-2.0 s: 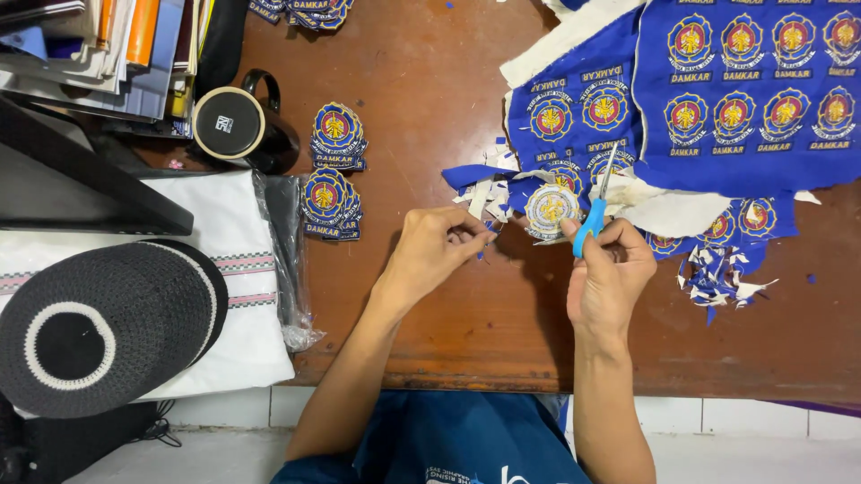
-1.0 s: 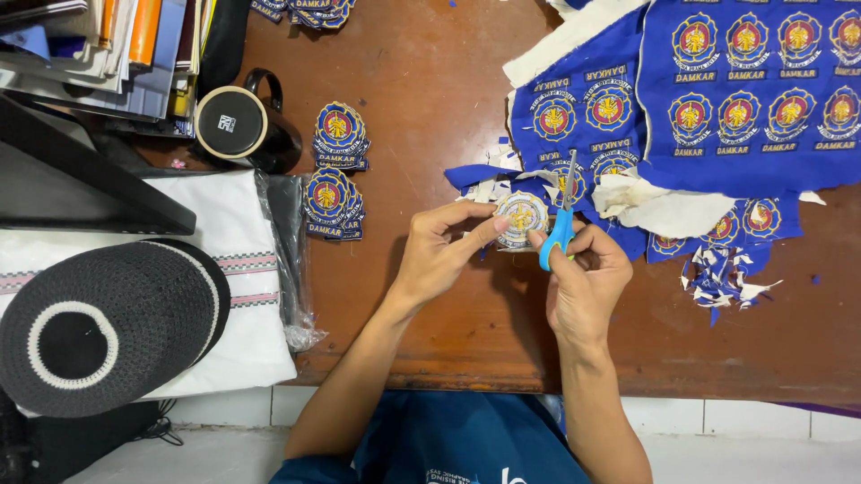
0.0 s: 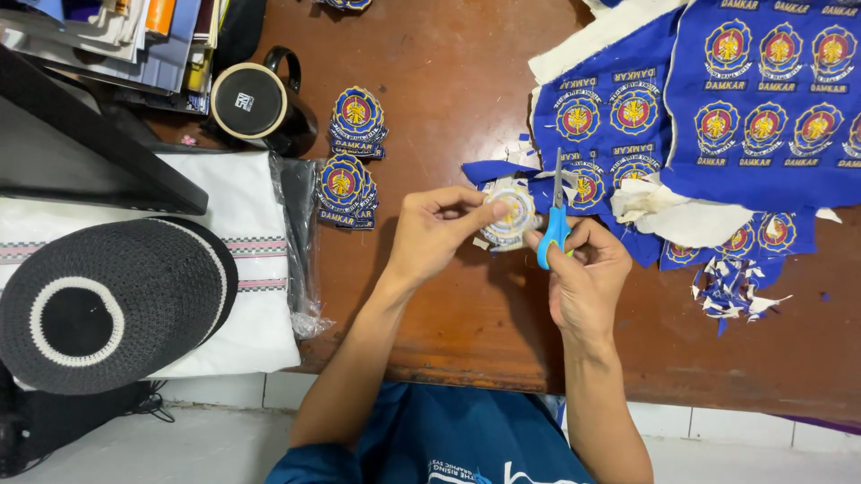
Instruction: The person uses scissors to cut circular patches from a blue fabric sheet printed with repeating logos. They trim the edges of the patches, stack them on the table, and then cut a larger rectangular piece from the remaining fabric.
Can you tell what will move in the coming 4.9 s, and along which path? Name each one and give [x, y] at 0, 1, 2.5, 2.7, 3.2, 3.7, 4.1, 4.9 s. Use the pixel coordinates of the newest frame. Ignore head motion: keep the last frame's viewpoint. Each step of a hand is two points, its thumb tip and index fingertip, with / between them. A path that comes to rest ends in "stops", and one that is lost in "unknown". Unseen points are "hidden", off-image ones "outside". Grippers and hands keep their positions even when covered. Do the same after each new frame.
blue-handled scissors: [557, 219] [556, 214] [555, 260] stops
single embroidered patch with white backing: [507, 215] [522, 211] [355, 190] hidden hidden hidden hidden hidden
stack of embroidered patches: [346, 191] [346, 191] [346, 191] [365, 206] [416, 178] [466, 153] [468, 158] [470, 162]
left hand: [509, 207]/[499, 200] [506, 218]/[497, 203] [366, 198]/[323, 173] [376, 211]/[342, 196] [426, 182]/[400, 155] [436, 133]/[444, 134] [441, 156]/[435, 143] [450, 152]/[451, 146]
right hand: [532, 237]/[562, 256] [528, 230]/[554, 251] [391, 239]/[404, 200] [381, 228]/[383, 182] [420, 179]/[435, 142] [470, 152]/[485, 108] [477, 162]/[495, 133] [478, 166]/[501, 147]

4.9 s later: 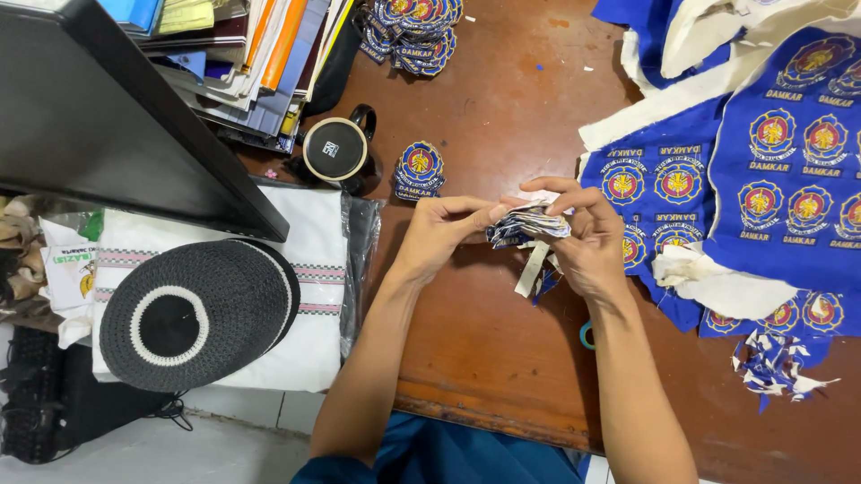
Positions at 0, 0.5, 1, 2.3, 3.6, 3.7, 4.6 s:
left hand: [506, 210]/[506, 205] [494, 206]/[492, 181] [508, 230]/[506, 209] [500, 212]/[513, 205] [516, 221]/[520, 214] [514, 220]/[518, 217] [504, 215]/[519, 206]
right hand: [531, 226]/[554, 212] [527, 231]/[539, 219] [532, 230]/[550, 215] [546, 224]/[567, 223] [553, 225]/[565, 230] [552, 226]/[564, 231] [554, 217]/[563, 228]

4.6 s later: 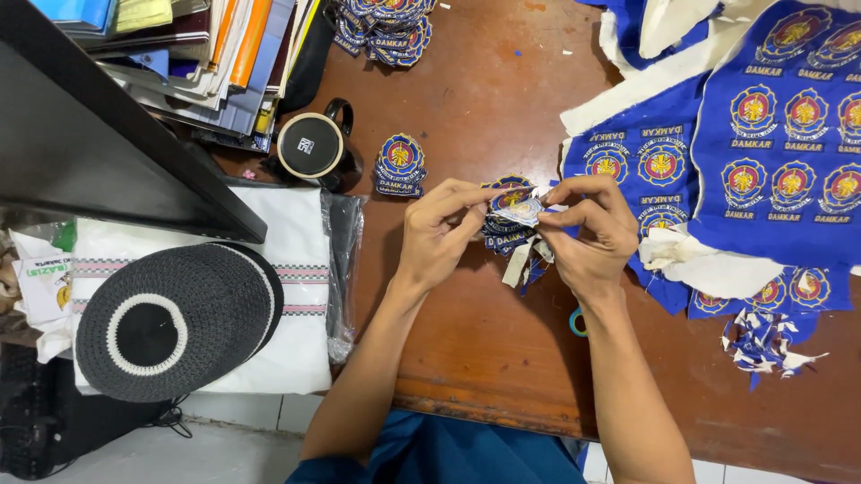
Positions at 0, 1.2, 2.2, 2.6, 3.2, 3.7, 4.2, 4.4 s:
stack of embroidered patches: [510, 214] [505, 213] [491, 210] [495, 212] [476, 226] [398, 232] [389, 227] [388, 227]
left hand: [484, 204]/[499, 194] [491, 194]/[492, 175] [490, 195]/[497, 189] [491, 198]/[505, 169] [467, 212]/[442, 175] [389, 246]/[371, 221] [406, 256]/[367, 226] [409, 250]/[369, 223]
right hand: [535, 203]/[544, 215] [523, 207]/[531, 203] [499, 206]/[540, 173] [494, 213]/[486, 200] [478, 215]/[471, 191] [395, 230]/[411, 207] [390, 219]/[395, 205] [400, 225]/[410, 217]

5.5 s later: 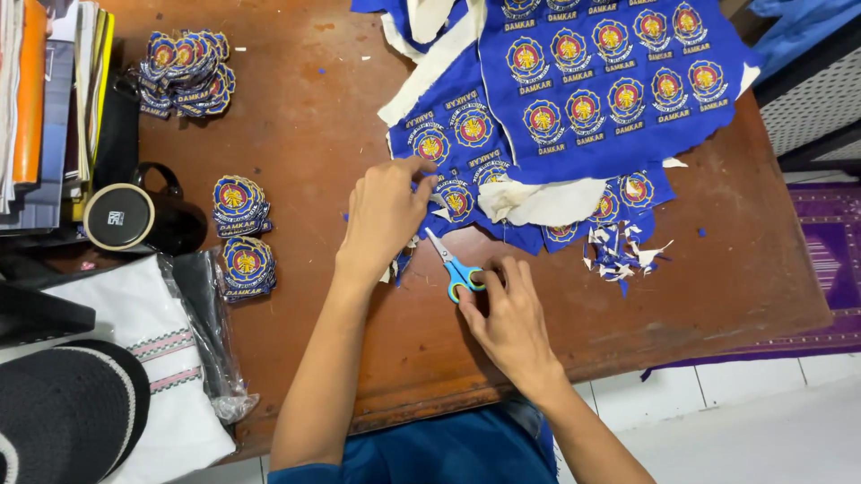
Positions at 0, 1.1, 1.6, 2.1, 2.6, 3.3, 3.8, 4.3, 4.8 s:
blue-handled scissors: [453, 266] [577, 290] [728, 237] [635, 218] [613, 300] [605, 290] [613, 300] [595, 313] [657, 297]
blue fabric sheet with rows of logos: [612, 60] [617, 58] [626, 75] [619, 108] [617, 120] stops
left hand: [428, 180]/[433, 172] [571, 83]/[569, 77] [608, 121]/[605, 114] [582, 212]/[552, 187] [566, 229]/[542, 199] [591, 222]/[558, 179] [585, 210]/[567, 189] [567, 221]/[571, 208] [547, 218]/[553, 216]
right hand: [463, 288]/[477, 283] [566, 314]/[576, 309] [699, 243]/[678, 254] [609, 237]/[631, 249] [604, 320]/[598, 322] [606, 307]/[602, 331] [612, 320]/[602, 341] [577, 346]/[593, 343] [661, 318]/[658, 335]

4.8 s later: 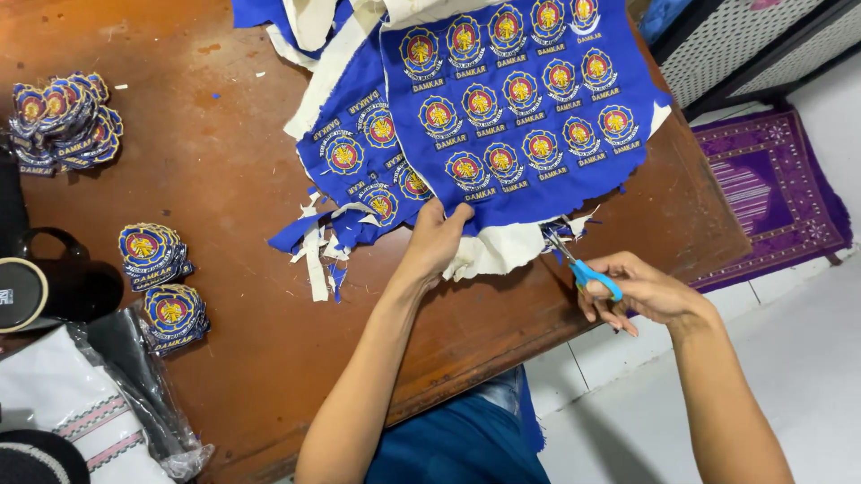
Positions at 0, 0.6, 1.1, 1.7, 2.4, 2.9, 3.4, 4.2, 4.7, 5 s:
blue-handled scissors: [577, 266] [562, 245] [557, 242] [552, 238] [545, 240] [543, 240] [539, 239] stops
left hand: [469, 207]/[474, 204] [500, 206]/[492, 200] [503, 217]/[491, 202] [521, 217]/[499, 200] [521, 216]/[495, 198] [521, 223]/[495, 203] [522, 226]/[499, 206] [525, 236]/[506, 211] stops
right hand: [584, 285]/[587, 301] [571, 263]/[586, 274] [565, 255]/[572, 276] [564, 253]/[570, 270] [548, 256]/[556, 276] [550, 256]/[557, 278] [539, 251]/[545, 273] [539, 244]/[531, 275] [543, 243]/[532, 281] [539, 254]/[535, 275]

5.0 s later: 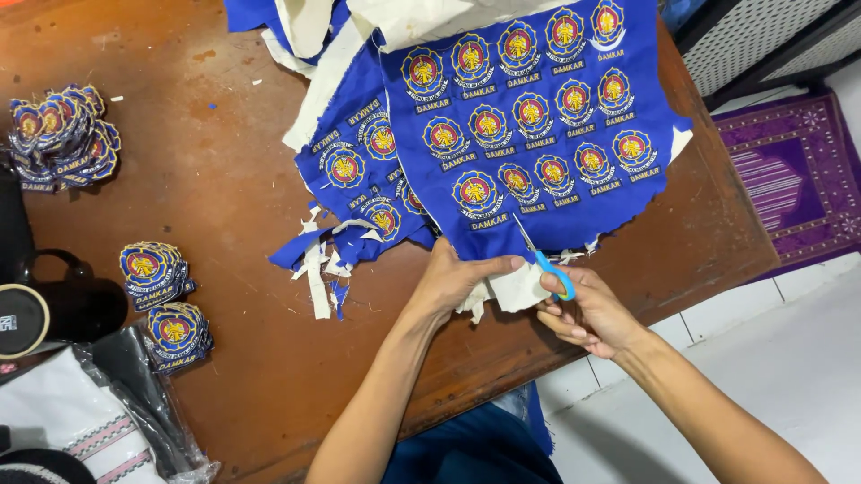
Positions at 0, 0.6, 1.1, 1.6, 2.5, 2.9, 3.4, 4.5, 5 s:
blue-handled scissors: [541, 257] [539, 247] [536, 242] [531, 235] [528, 224] [524, 221] [522, 216] [531, 217] [523, 222]
blue fabric sheet with rows of logos: [530, 118] [533, 120] [537, 122] [531, 123] [531, 127] [529, 128] [533, 128] [532, 141] [525, 145]
left hand: [530, 263]/[512, 233] [536, 271]/[518, 240] [534, 275]/[517, 241] [538, 279]/[515, 240] [529, 283]/[512, 240] [527, 286]/[512, 241] [531, 290]/[517, 243] [485, 207]/[467, 190] [487, 222]/[452, 164]
right hand: [547, 274]/[542, 295] [539, 262]/[531, 281] [534, 257]/[535, 274] [531, 248]/[537, 277] [528, 236]/[541, 264] [525, 232]/[537, 261] [522, 224]/[533, 258] [537, 216]/[557, 264] [524, 230]/[540, 270]

